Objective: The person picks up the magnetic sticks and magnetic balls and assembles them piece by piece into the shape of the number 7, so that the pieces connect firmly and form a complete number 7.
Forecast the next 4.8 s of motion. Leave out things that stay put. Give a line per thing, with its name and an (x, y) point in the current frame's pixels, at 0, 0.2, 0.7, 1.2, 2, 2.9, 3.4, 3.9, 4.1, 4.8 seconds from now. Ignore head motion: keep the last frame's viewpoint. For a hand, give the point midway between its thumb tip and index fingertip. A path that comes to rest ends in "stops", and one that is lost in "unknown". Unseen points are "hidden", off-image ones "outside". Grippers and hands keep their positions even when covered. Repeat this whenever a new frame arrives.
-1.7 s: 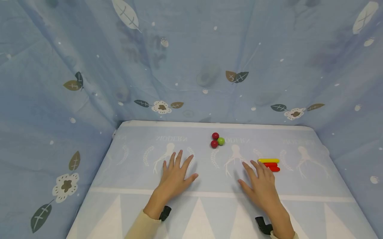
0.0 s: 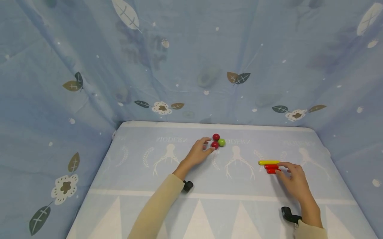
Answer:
red magnetic ball: (215, 145) (215, 145) (215, 145) (214, 145) (209, 148) (195, 169) (194, 174) stops
short red magnetic stick: (273, 172) (273, 172) (274, 172) (273, 173) (266, 170) (237, 170) (230, 172) (224, 174) (219, 174) (208, 176)
left hand: (211, 144) (214, 143) (214, 145) (214, 146) (209, 149) (195, 170) (194, 176) stops
right hand: (277, 169) (276, 171) (275, 174) (275, 175) (266, 172) (238, 172) (231, 174) (223, 176) (219, 177) (208, 178)

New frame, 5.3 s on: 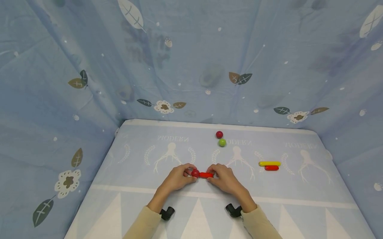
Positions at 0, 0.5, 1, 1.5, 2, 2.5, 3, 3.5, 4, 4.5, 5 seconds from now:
green magnetic ball: (222, 143) (222, 143) (222, 143) (222, 143) (222, 142) (220, 141) (219, 141) (221, 141) (222, 146) (222, 160) (220, 171)
right hand: (205, 177) (206, 177) (218, 157) (223, 143) (221, 143) (221, 143) (218, 141) (219, 142) (220, 148) (220, 162) (218, 173)

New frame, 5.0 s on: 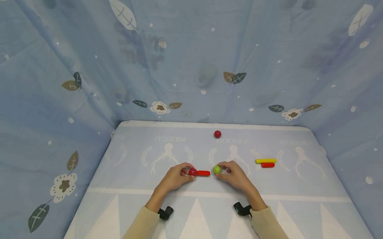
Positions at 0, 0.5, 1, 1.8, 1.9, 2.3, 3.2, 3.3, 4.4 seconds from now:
right hand: (215, 172) (213, 175) (213, 175) (215, 174) (216, 172) (231, 167) (269, 164) (269, 165) (261, 169)

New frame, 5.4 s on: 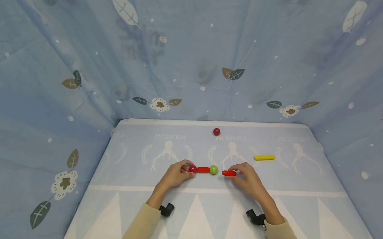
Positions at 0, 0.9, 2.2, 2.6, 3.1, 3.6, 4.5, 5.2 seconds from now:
short red magnetic stick: (229, 173) (207, 189) (199, 200) stops
right hand: (228, 176) (205, 190) (197, 202) (197, 202) (197, 201) (202, 195) (239, 171) (261, 159)

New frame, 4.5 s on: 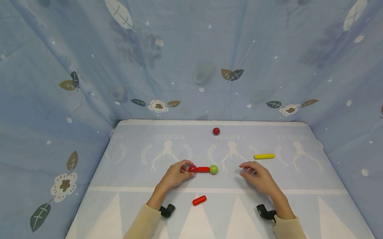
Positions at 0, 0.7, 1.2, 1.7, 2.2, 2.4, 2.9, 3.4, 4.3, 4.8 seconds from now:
long yellow magnetic stick: (264, 157) (264, 157) (264, 157) (263, 157) (263, 157) (264, 157) (261, 158) (254, 160) (233, 169) (224, 177)
right hand: (239, 171) (260, 158) (262, 154) (259, 156) (259, 157) (259, 157) (258, 155) (252, 154) (233, 165) (223, 174)

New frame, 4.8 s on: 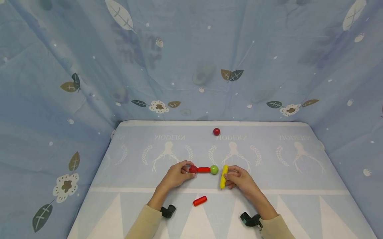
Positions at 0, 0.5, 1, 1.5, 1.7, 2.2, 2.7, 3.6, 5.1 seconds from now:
long yellow magnetic stick: (224, 177) (217, 184) (215, 188) (213, 186) (213, 185) (211, 185) (211, 184) (212, 183) (211, 180)
right hand: (223, 174) (216, 181) (213, 185) (212, 183) (212, 182) (211, 182) (211, 181) (211, 180) (210, 178)

